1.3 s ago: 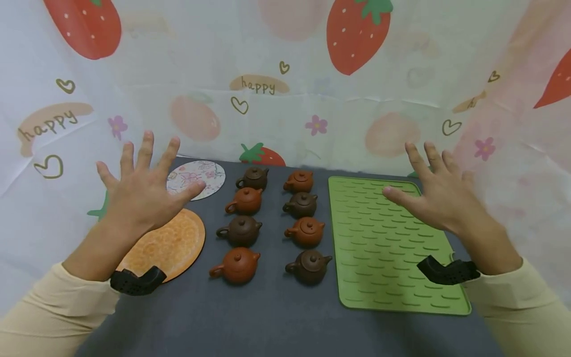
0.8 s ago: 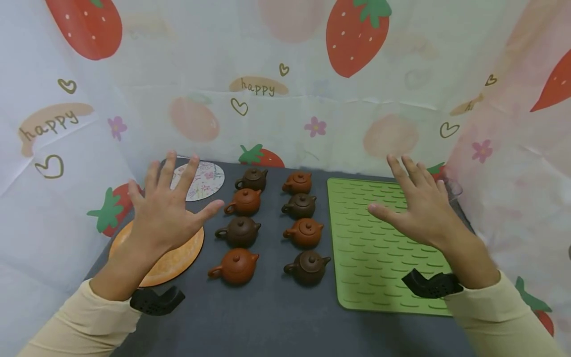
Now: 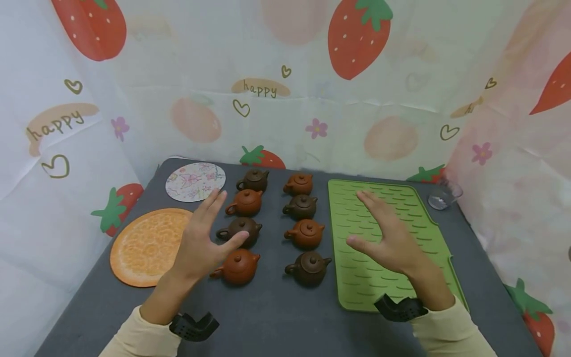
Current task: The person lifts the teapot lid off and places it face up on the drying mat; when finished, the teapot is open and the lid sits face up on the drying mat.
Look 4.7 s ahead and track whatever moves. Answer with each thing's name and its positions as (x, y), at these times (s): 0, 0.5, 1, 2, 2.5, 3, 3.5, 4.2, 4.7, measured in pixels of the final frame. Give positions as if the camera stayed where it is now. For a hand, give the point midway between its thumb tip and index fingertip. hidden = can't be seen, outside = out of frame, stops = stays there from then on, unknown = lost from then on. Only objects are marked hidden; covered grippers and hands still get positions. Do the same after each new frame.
dark brown teapot lid: (310, 263) (310, 263) (310, 263) (310, 263) (309, 261) (311, 257) (316, 253) (328, 245) (344, 242)
left hand: (235, 210) (260, 230) (279, 242) (294, 258) stops
right hand: (344, 213) (327, 231) (315, 241) (306, 253) (305, 256) (308, 254) (318, 250) (321, 237) (337, 238)

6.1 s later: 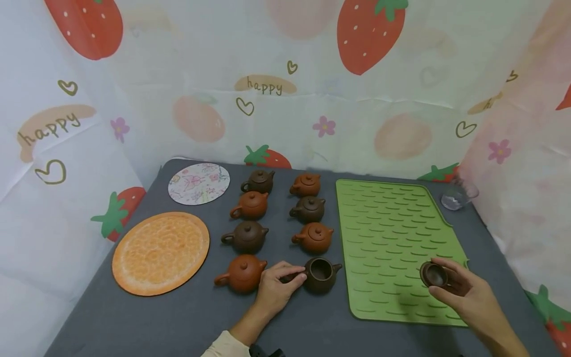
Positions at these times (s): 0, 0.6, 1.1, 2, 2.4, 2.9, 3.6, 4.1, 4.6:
dark brown teapot lid: (434, 275) (449, 289) (454, 297) (448, 298) stops
left hand: (302, 265) (302, 265) (302, 265) (302, 265) (302, 265) (301, 264) (300, 257) (275, 249) (245, 244)
right hand: (416, 264) (427, 276) (432, 286) (429, 286) (427, 285) (430, 283) (447, 268) (437, 254) (412, 249)

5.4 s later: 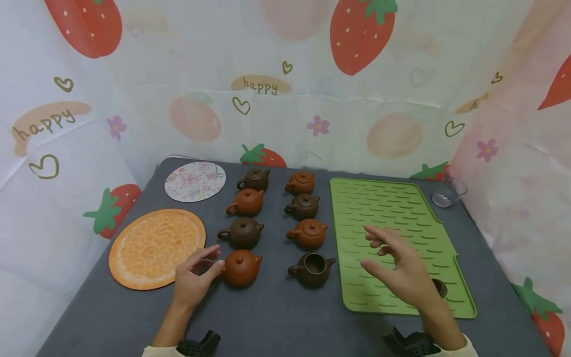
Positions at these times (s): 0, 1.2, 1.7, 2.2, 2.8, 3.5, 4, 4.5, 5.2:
red clay teapot lid: (240, 261) (240, 261) (240, 261) (240, 261) (238, 261) (238, 260) (239, 256) (248, 247) (265, 245)
left hand: (222, 250) (226, 260) stops
right hand: (355, 239) (273, 242) (247, 247) (237, 250) (235, 254) (239, 252) (245, 250) (251, 236) (262, 237)

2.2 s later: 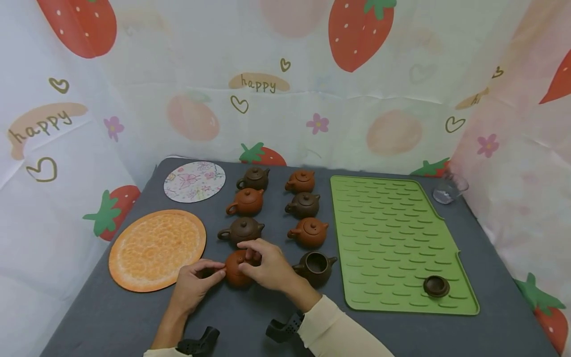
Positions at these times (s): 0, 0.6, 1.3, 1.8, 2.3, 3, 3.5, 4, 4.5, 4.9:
red clay teapot lid: (238, 261) (239, 261) (238, 261) (240, 257) (249, 248) (265, 246) (283, 242) (305, 245) (328, 254) (349, 256)
right hand: (238, 250) (236, 254) (239, 253) (246, 251) (252, 236) (263, 237) (278, 237) (298, 239) (320, 247) (340, 248)

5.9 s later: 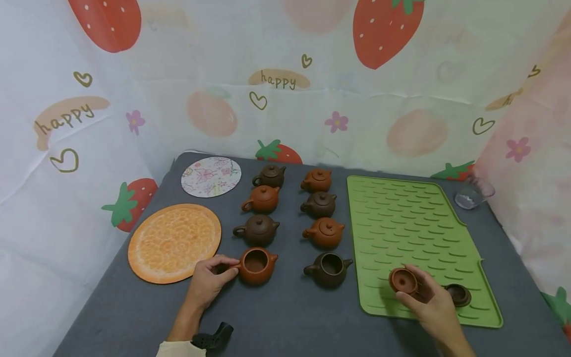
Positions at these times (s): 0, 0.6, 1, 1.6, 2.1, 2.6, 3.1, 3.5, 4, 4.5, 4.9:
red clay teapot lid: (403, 282) (411, 292) (410, 293) (409, 293) (410, 293) (410, 293) (410, 293) (410, 293) hidden hidden hidden
left hand: (240, 259) (240, 260) (240, 259) (239, 260) (240, 258) (236, 243) (265, 227) (289, 209) (306, 205) (311, 212) (309, 220)
right hand: (389, 269) (396, 280) (395, 282) (394, 282) (397, 278) (405, 254) (381, 233) (360, 212) (337, 210) (326, 212) (322, 217)

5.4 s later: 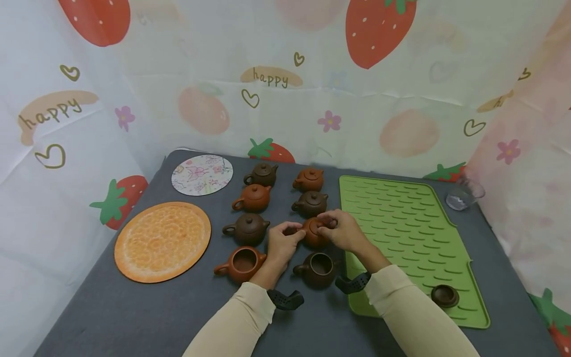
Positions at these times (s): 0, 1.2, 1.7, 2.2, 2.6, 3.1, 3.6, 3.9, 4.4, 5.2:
small red clay teapot lid: (316, 226) (316, 224) (321, 220) (325, 219) (325, 217) (338, 211) (357, 215) (366, 218) (389, 222) (413, 233)
right hand: (312, 221) (314, 221) (318, 209) (319, 210) (321, 207) (330, 207) (346, 212) (354, 217) (376, 219) (397, 228)

